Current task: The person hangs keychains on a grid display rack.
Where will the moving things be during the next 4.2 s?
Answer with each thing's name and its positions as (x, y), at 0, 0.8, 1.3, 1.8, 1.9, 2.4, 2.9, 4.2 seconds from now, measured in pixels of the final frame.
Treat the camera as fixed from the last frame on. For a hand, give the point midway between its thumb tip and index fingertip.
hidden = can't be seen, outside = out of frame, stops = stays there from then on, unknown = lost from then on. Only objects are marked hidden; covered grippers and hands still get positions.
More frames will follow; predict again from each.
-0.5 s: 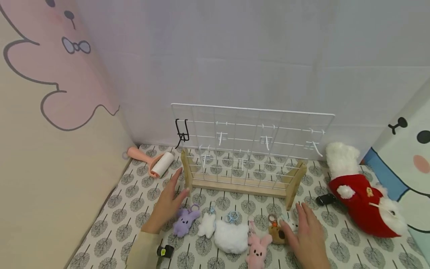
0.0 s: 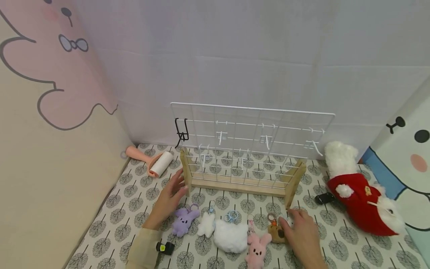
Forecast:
white cat head plush keychain: hidden hidden (293, 228) (285, 205) (288, 202) (298, 184) (303, 173) (305, 167)
right hand: (283, 215) (280, 218) (287, 212) (298, 196) (300, 191) (315, 168) (320, 157) (272, 209)

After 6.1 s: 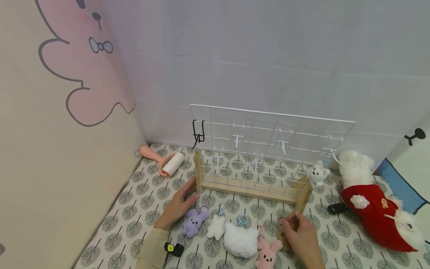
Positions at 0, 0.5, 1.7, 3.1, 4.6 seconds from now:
brown capybara plush keychain: (286, 241) (273, 215) (275, 177) (274, 167) (274, 167)
right hand: (283, 221) (284, 209) (289, 161) (272, 203) (260, 227)

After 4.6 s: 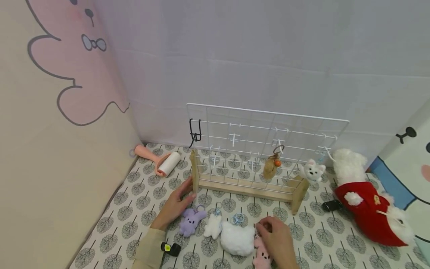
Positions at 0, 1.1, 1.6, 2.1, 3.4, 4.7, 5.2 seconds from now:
pink bunny plush keychain: (261, 254) (243, 203) (245, 201) (245, 191) (242, 182) stops
right hand: (256, 225) (252, 199) (250, 184) (254, 174) (244, 206) (246, 224) (244, 221)

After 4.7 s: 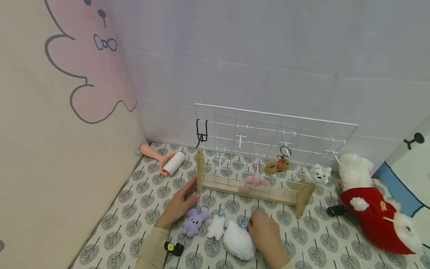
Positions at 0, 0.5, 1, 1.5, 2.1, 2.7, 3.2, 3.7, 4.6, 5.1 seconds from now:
large fluffy white plush keychain: (239, 241) (240, 240) (239, 234) (231, 198) (230, 179) (231, 169) (236, 163) stops
right hand: (250, 226) (248, 223) (241, 205) (241, 184) (242, 161) (244, 153) (243, 173) (233, 196) (232, 207) (287, 205)

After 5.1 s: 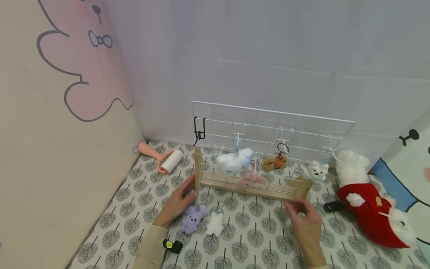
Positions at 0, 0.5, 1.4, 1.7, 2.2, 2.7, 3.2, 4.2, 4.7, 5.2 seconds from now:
purple bunny plush keychain: (193, 219) (193, 219) (193, 219) (193, 219) (204, 212) (206, 215) (205, 216) (195, 188) (195, 165) (202, 151)
left hand: (195, 183) (195, 183) (196, 196) (202, 204) (203, 207) (203, 209) (202, 206) (192, 173) (185, 146) (188, 153)
right hand: (285, 202) (300, 187) (302, 195) stops

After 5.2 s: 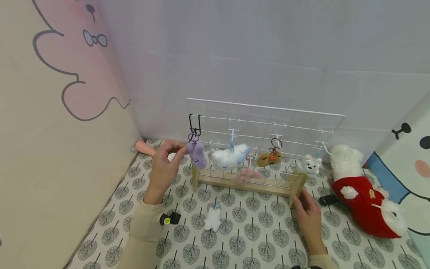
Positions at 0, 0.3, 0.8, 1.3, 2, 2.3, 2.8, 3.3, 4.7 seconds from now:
left hand: (185, 150) (187, 170) (208, 192) (217, 196) (220, 198) (220, 199) (220, 199) (219, 195) (215, 201)

